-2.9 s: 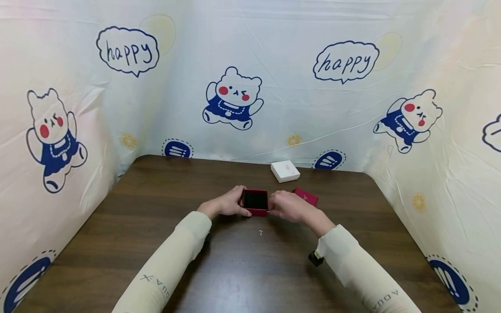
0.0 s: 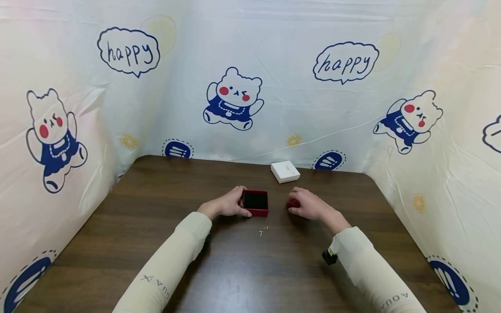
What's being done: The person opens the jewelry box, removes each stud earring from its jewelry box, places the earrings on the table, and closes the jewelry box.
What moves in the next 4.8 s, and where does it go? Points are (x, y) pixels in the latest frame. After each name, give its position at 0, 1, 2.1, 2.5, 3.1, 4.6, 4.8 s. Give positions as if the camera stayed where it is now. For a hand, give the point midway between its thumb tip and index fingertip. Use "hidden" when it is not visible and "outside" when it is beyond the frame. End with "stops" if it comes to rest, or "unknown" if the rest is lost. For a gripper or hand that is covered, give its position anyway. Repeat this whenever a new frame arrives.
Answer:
red jewelry box lid: (295, 202) (298, 200) (297, 200) (289, 199) (282, 197) (262, 199) (259, 199)
right hand: (281, 207) (290, 203) (291, 201) (282, 200) (274, 198) (253, 199) (250, 199)

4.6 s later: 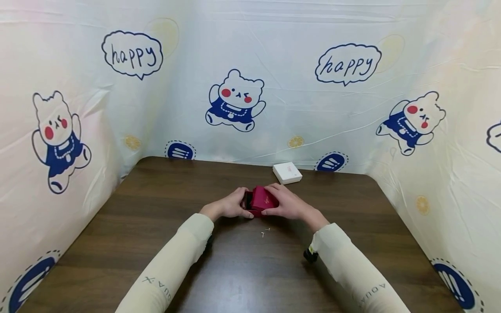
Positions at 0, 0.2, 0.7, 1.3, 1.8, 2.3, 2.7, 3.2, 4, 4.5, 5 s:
red jewelry box base: (250, 205) (248, 204) (245, 205) (245, 205) (245, 207) (245, 207) (245, 207) (246, 208) (258, 210) (258, 209) (256, 195)
red jewelry box lid: (264, 200) (261, 200) (257, 200) (256, 200) (255, 200) (255, 202) (255, 203) (256, 203) (258, 203) (258, 203) (256, 189)
left hand: (245, 205) (245, 204) (245, 203) (245, 203) (245, 204) (243, 203) (244, 203) (245, 204) (245, 204) (245, 204) (242, 191)
right hand: (255, 200) (252, 201) (249, 200) (248, 200) (247, 201) (246, 204) (247, 204) (247, 204) (256, 205) (269, 198) (282, 177)

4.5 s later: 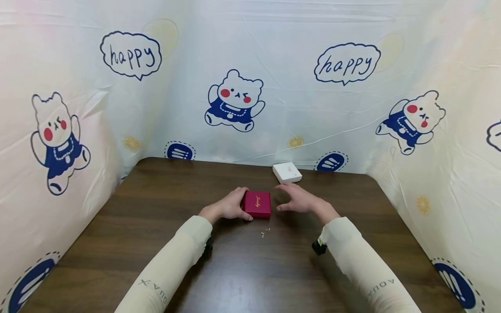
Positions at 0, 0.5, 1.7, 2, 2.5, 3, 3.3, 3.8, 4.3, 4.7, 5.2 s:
red jewelry box base: (258, 210) (255, 195) (246, 175) (246, 175) (246, 176) (248, 175) (249, 175) (245, 176) stops
red jewelry box lid: (258, 203) (255, 189) (247, 171) stops
white jewelry box base: (287, 177) (286, 177) (285, 175) (284, 175) (285, 176) (283, 176) (276, 179) (263, 196) (260, 206) stops
white jewelry box lid: (287, 172) (286, 172) (285, 170) (284, 170) (285, 171) (283, 171) (277, 173) (263, 191) (260, 200) stops
left hand: (244, 204) (241, 191) (232, 177) (230, 176) (227, 173) (237, 177) (242, 180) (248, 190) (245, 199) stops
right hand: (269, 198) (282, 177) (281, 176) (282, 176) (284, 177) (281, 176) (276, 178) (264, 192) (260, 202) (258, 204) (251, 204)

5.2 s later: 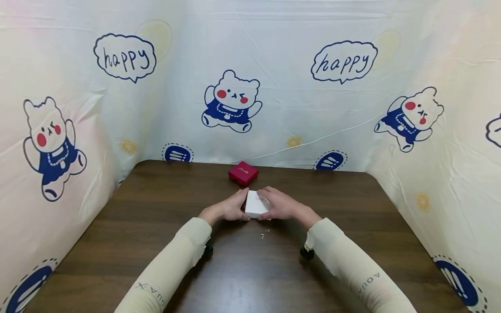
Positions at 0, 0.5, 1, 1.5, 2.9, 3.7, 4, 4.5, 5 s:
white jewelry box lid: (258, 203) (257, 204) (257, 204) (256, 203) (259, 199) (262, 204) (264, 205) (267, 202) (272, 202)
right hand: (250, 205) (250, 205) (250, 204) (250, 204) (253, 201) (256, 204) (258, 204) (262, 204) (267, 204)

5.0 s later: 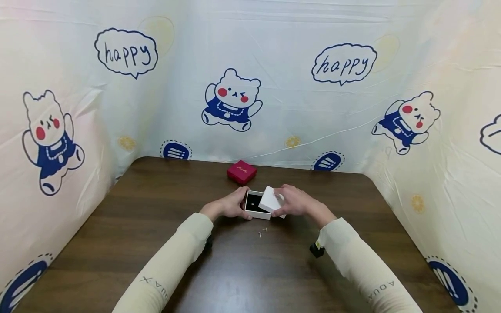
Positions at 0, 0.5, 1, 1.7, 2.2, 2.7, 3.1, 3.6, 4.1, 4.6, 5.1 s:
white jewelry box lid: (272, 201) (278, 200) (283, 198) (294, 198) (300, 199) stops
right hand: (265, 203) (273, 204) (278, 201) (290, 203) (295, 202) (293, 201) (286, 202) (268, 199) (257, 201) stops

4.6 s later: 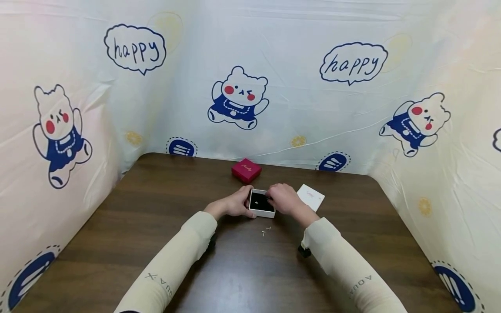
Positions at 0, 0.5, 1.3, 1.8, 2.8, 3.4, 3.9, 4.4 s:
small silver stud earring: (268, 197) hidden hidden hidden (266, 202) (267, 206) (266, 209) (266, 214)
right hand: (261, 201) (262, 199) (262, 198) (262, 202) (261, 207) (260, 209) (259, 213) (259, 218)

